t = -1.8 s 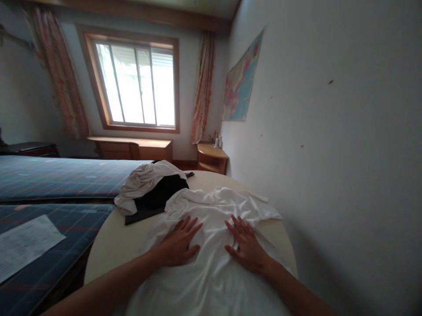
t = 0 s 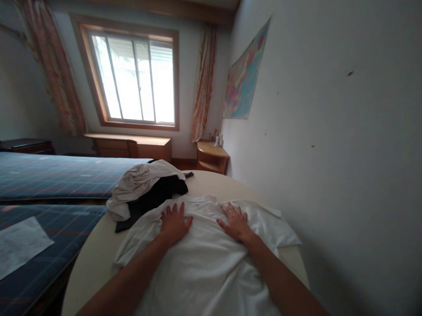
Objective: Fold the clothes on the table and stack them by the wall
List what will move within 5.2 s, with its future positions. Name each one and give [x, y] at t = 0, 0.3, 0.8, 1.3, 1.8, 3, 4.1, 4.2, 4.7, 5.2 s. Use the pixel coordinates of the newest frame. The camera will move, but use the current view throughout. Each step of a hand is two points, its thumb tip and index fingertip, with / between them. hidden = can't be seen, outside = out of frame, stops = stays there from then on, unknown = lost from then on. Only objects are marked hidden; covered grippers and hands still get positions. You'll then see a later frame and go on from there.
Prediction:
left hand: [191, 217]/[183, 203] [192, 218]/[183, 205] [191, 214]/[184, 204] [191, 211]/[188, 202] [192, 206]/[189, 198] [191, 216]/[190, 203] [206, 221]/[208, 208] [206, 221]/[208, 208] [206, 221]/[208, 209] [205, 223]/[211, 212]
right hand: [218, 220]/[223, 207] [217, 217]/[230, 203] [214, 201]/[227, 195] [207, 207]/[208, 200] [213, 205]/[219, 197] [247, 200]/[253, 196] [244, 207]/[246, 201] [243, 208]/[246, 202] [247, 206]/[250, 200] [250, 208]/[252, 204]

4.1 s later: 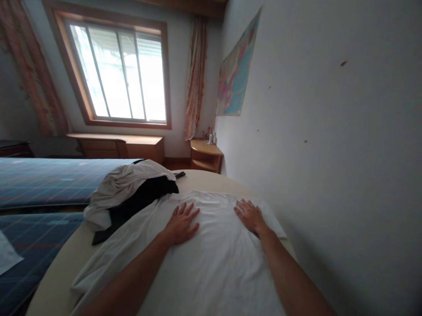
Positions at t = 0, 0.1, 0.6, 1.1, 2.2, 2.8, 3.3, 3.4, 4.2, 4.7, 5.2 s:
left hand: [197, 225]/[199, 210] [197, 225]/[199, 210] [196, 225]/[200, 211] [196, 226]/[202, 214] [196, 226]/[202, 214] [196, 226]/[202, 214] [196, 226]/[200, 206] [195, 226]/[202, 207] [197, 215]/[198, 217] [195, 220]/[200, 218] [197, 221]/[201, 217]
right hand: [237, 206]/[239, 200] [236, 207]/[239, 201] [240, 206]/[244, 199] [244, 208]/[246, 203] [239, 209]/[243, 208] [240, 204]/[241, 205] [210, 222]/[209, 218] [210, 224]/[209, 220] [228, 208]/[226, 205] [229, 212]/[232, 213] [225, 206]/[226, 199]

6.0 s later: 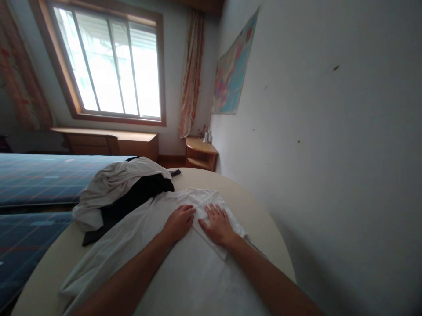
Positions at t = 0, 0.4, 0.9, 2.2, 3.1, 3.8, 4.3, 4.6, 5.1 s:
left hand: [192, 216]/[197, 211] [201, 226]/[200, 211] [197, 209]/[195, 200] [214, 212]/[216, 202] [211, 218]/[215, 214] [207, 209]/[210, 198] [209, 210]/[212, 207] [202, 202]/[206, 203] [200, 210]/[200, 199]
right hand: [200, 218]/[206, 205] [210, 223]/[214, 209] [214, 219]/[218, 206] [219, 215]/[226, 204] [245, 209]/[246, 209] [220, 229]/[209, 212] [235, 240]/[233, 237] [218, 242]/[213, 228] [212, 228]/[210, 228]

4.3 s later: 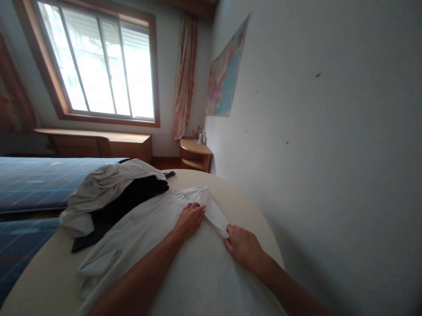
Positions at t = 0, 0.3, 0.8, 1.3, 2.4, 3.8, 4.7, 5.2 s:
white T-shirt: [191, 251] [190, 251] [189, 250] [188, 244] [186, 243] [211, 247] [205, 245] [204, 245]
left hand: [204, 211]/[207, 207] [197, 203]/[200, 204] [195, 211]/[194, 200] [196, 211]/[195, 201] [196, 207]/[196, 199] [209, 214]/[204, 204] [169, 211]/[174, 205] [177, 219]/[183, 220]
right hand: [228, 239]/[227, 236] [212, 242]/[207, 228] [206, 228]/[205, 229] [207, 188]/[204, 187] [202, 199]/[199, 195] [222, 213]/[224, 202] [212, 204]/[219, 198] [190, 213]/[183, 203]

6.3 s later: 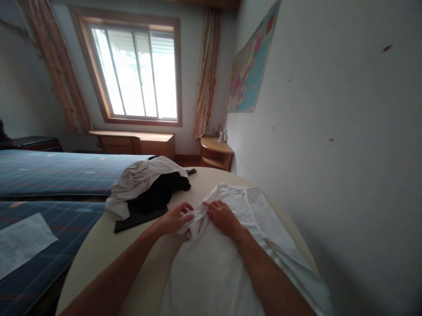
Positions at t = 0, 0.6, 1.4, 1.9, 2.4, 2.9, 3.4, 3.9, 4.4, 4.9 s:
left hand: [193, 219]/[193, 213] [173, 198]/[169, 188] [185, 204]/[180, 183] [192, 218]/[197, 194] [193, 214]/[197, 200] [191, 204]/[193, 199] [186, 210]/[187, 209] [188, 220]/[189, 218] [186, 216]/[188, 214] [184, 228]/[186, 222]
right hand: [209, 211]/[203, 202] [203, 221]/[200, 207] [194, 228]/[193, 210] [203, 207]/[208, 193] [208, 203]/[204, 199] [205, 220]/[200, 217] [219, 202]/[213, 201] [216, 202]/[213, 201] [221, 195]/[224, 187] [217, 205]/[218, 196]

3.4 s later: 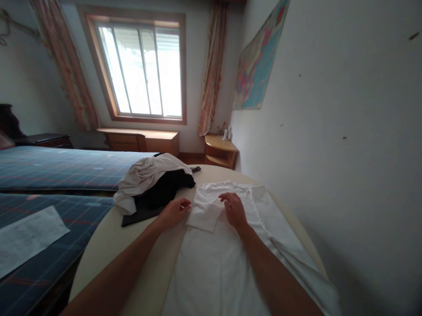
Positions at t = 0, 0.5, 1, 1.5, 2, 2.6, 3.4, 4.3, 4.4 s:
white T-shirt: [229, 248] [228, 246] [229, 246] [230, 248] [230, 245] [231, 236] [229, 241] [233, 246] [234, 246]
left hand: [190, 207]/[191, 206] [193, 217]/[194, 215] [191, 213]/[193, 211] [189, 224]/[191, 218] [193, 217]/[188, 222] [192, 219]/[189, 221] [195, 214]/[199, 212] [194, 214]/[190, 212] [195, 217]/[189, 218]
right hand: [224, 199]/[218, 198] [220, 200]/[218, 198] [225, 193]/[229, 185] [222, 202]/[222, 193] [215, 194]/[213, 194] [200, 182]/[202, 183] [208, 203]/[210, 202] [211, 232]/[208, 216] [210, 232]/[209, 215]

